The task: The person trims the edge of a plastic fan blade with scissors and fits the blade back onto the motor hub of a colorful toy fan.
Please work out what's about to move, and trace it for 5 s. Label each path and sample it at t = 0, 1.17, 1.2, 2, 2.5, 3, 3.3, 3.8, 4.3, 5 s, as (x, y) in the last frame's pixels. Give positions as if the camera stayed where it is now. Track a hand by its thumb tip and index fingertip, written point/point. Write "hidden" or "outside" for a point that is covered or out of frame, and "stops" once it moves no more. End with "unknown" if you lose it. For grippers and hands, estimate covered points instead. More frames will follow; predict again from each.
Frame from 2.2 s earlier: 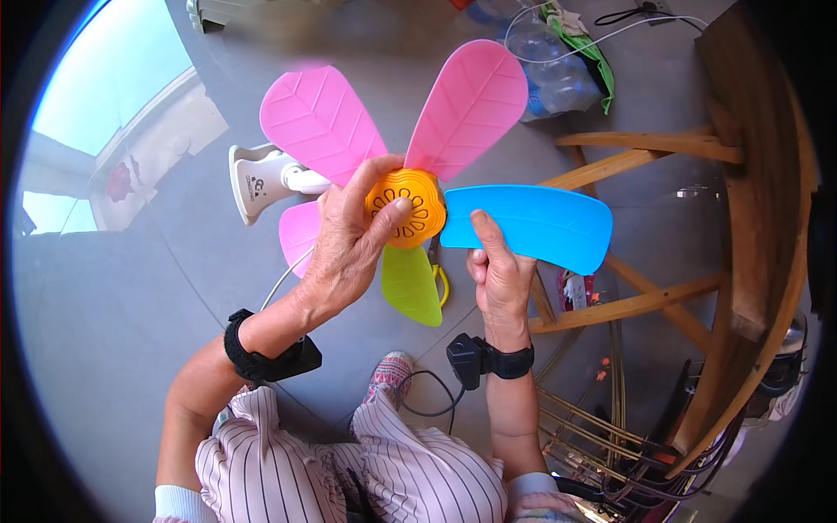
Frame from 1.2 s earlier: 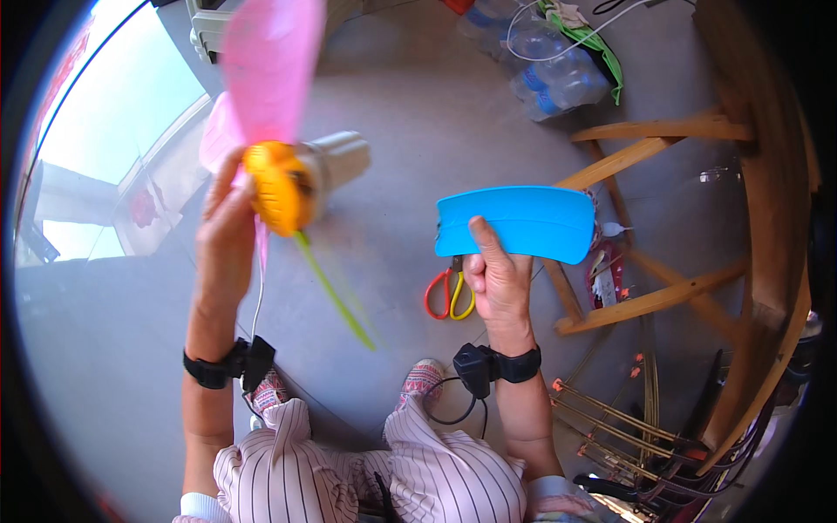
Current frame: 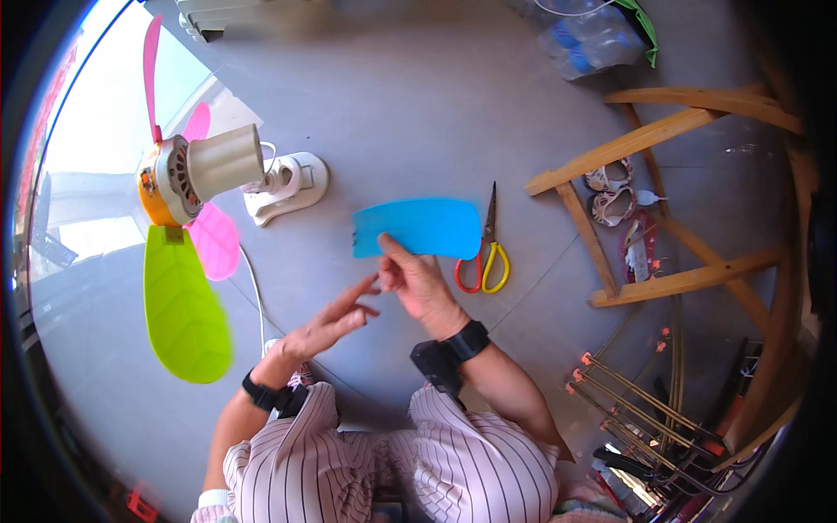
blue plastic fan blade: (418, 226) (400, 292) (400, 292) (394, 280) (399, 292) (389, 297) (391, 300) (397, 310) (391, 312) (388, 319)
scissors with red and yellow handles: (488, 245) (487, 241) (488, 240) (437, 284) (439, 291) (441, 296) stops
left hand: (368, 313)/(383, 299) (399, 268)/(402, 271) (403, 272)/(405, 273) (392, 279)/(396, 276) (397, 286)/(399, 284) (394, 282)/(398, 282) (394, 286)/(397, 286) (401, 296)/(404, 298) (397, 296)/(399, 300) (401, 303)/(403, 305)
right hand: (384, 240)/(388, 246) (477, 275)/(490, 266) (479, 273)/(491, 265) (429, 344)/(448, 293) (424, 338)/(448, 304) (426, 332)/(458, 317) stops

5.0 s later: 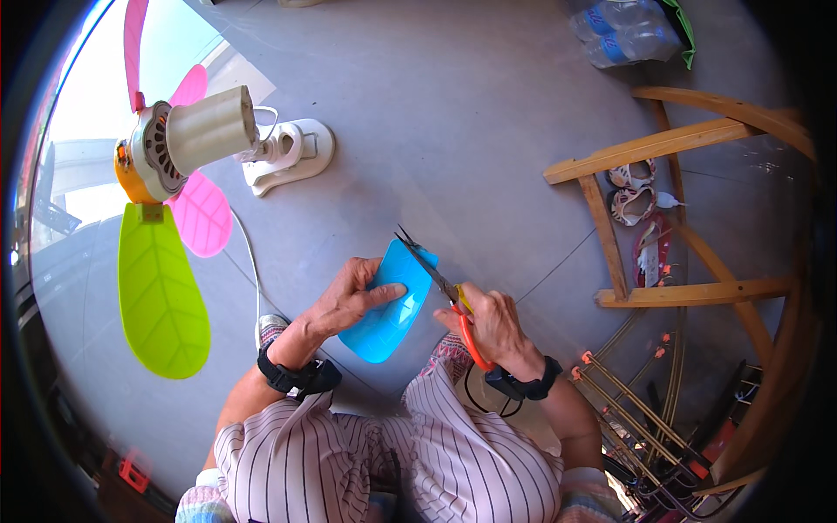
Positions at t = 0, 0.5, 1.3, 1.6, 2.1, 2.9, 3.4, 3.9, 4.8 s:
blue plastic fan blade: (391, 305) (391, 282) (383, 260) (388, 283) (393, 288) (391, 294) (389, 295) (388, 301) (384, 290)
left hand: (406, 289)/(408, 291) (395, 266)/(403, 273) (404, 267)/(370, 239) (407, 269)/(383, 260) (415, 300)/(395, 271) (415, 303)/(403, 276) (416, 309)/(409, 277) (412, 320)/(411, 274) (406, 310)/(404, 269)

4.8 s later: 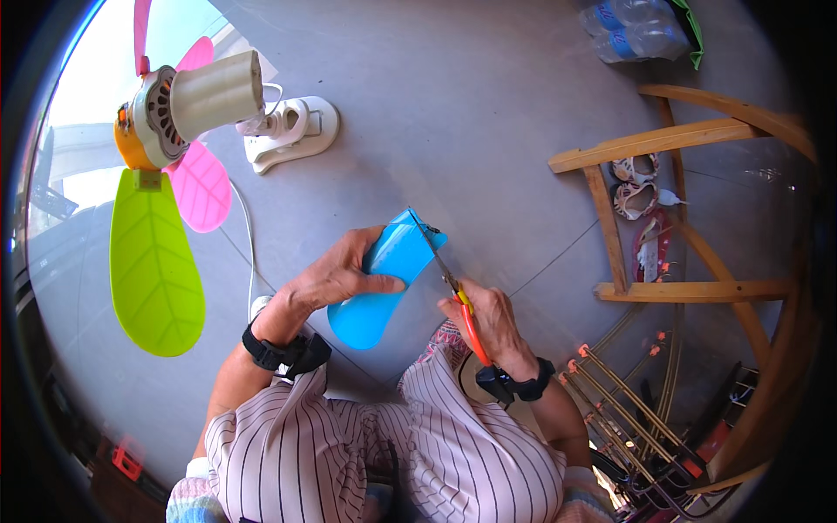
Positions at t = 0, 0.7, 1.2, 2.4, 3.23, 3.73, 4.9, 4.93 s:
blue plastic fan blade: (386, 271) (381, 289) (377, 298) (374, 290) (366, 305) (376, 278) (391, 290) (391, 290)
scissors with red and yellow handles: (454, 284) (453, 293) (451, 308) (448, 283) (442, 270) (450, 285) stops
left hand: (408, 292)/(407, 251) (411, 279)/(411, 268) (409, 289)/(414, 277) (404, 277)/(403, 269) (401, 296)/(403, 286) (396, 256)/(397, 250) (411, 269)/(413, 261) (411, 270)/(413, 262)
right hand: (434, 303)/(462, 306) (433, 316)/(461, 306) (471, 302)/(462, 348) (430, 302)/(461, 299) (428, 291)/(456, 285) (430, 311)/(453, 290) (425, 317)/(454, 299) (425, 316)/(455, 300)

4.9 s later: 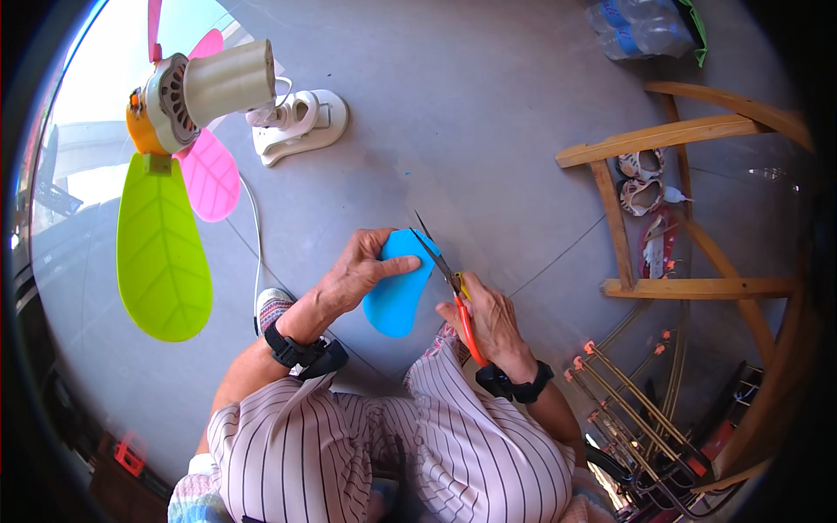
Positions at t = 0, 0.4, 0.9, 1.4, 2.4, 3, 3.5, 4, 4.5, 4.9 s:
blue plastic fan blade: (399, 282) (398, 286) (403, 287) (407, 290) (423, 252) (405, 262) (406, 269) (399, 280) (401, 290) (400, 292)
scissors with red and yellow handles: (455, 282) (457, 287) (456, 275) (450, 282) (449, 262) (467, 263) (463, 273) (460, 280) stops
left hand: (420, 262)/(421, 254) (418, 264)/(420, 256) (421, 268)/(422, 259) (423, 264)/(428, 257) (397, 226)/(433, 221) (419, 252)/(417, 248) (422, 265)/(419, 263) (416, 267)/(414, 270) (420, 282)/(417, 283) (420, 284)/(413, 285)
right hand: (432, 309)/(462, 293) (434, 308)/(467, 302) (438, 305)/(468, 279) (430, 294)/(462, 292) (427, 278)/(441, 285) (446, 287)/(469, 273) (443, 299)/(470, 275) (439, 304)/(472, 295) (441, 313)/(472, 288) (442, 310)/(477, 297)

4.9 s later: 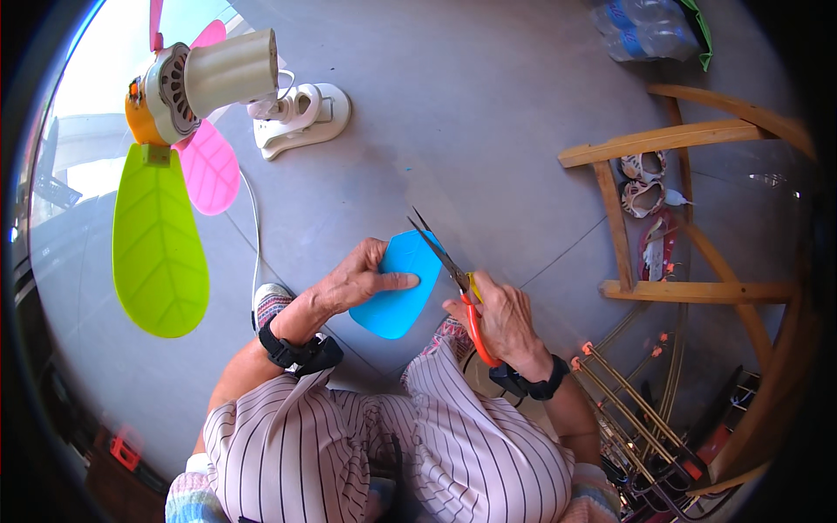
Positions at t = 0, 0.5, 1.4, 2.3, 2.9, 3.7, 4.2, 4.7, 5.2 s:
blue plastic fan blade: (399, 289) (403, 293) (408, 276) (460, 146) (180, 7) hidden hidden hidden hidden
scissors with red and yellow handles: (463, 282) (459, 275) (458, 253) (471, 205) stops
left hand: (419, 282)/(412, 283) (424, 287)/(423, 284) (420, 269)/(425, 264) (352, 252)/(371, 231) (144, 160)/(163, 58) (139, 119)/(181, 43) (154, 108)/(190, 40) (146, 112)/(187, 41) (127, 97)/(186, 37)
right hand: (441, 308)/(475, 295) (438, 304)/(473, 288) (438, 271)/(459, 283) (469, 196)/(467, 182) outside unknown

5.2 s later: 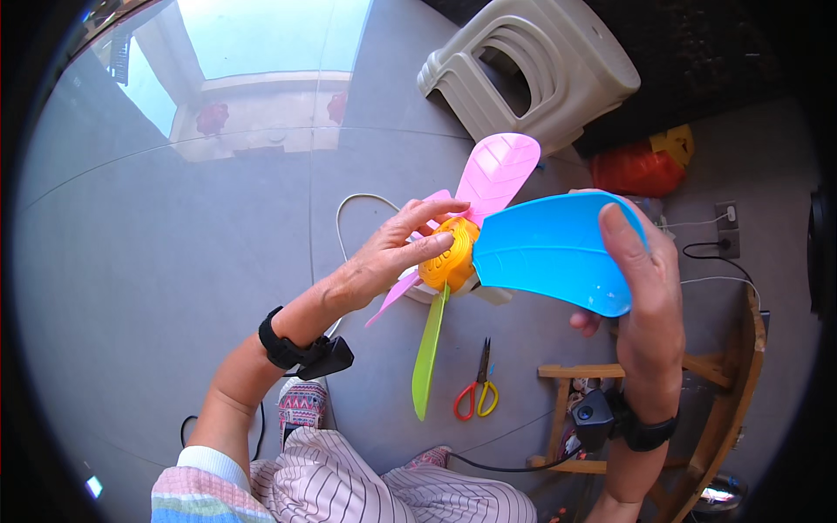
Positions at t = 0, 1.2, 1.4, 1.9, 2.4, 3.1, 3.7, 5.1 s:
blue plastic fan blade: (560, 248) (563, 242) (563, 240) (576, 269) (551, 361) (448, 379) (454, 388) (446, 405)
scissors with red and yellow handles: (480, 383) (480, 383) (480, 383) (480, 383) (480, 383) (474, 382) (489, 408) (483, 418)
left hand: (450, 240)/(467, 215) (459, 263)/(470, 215) (462, 274)/(471, 217) (380, 239)/(383, 220) (396, 399)/(393, 397) (450, 390)/(453, 381) (456, 399)/(452, 387) (442, 414)/(445, 405)
right hand: (619, 201)/(578, 218) (579, 259)/(573, 224) (569, 251)/(542, 252) (592, 281)/(562, 282) (563, 374)/(542, 366) (465, 408)/(485, 398) (473, 422)/(479, 418) (460, 437)/(478, 429)

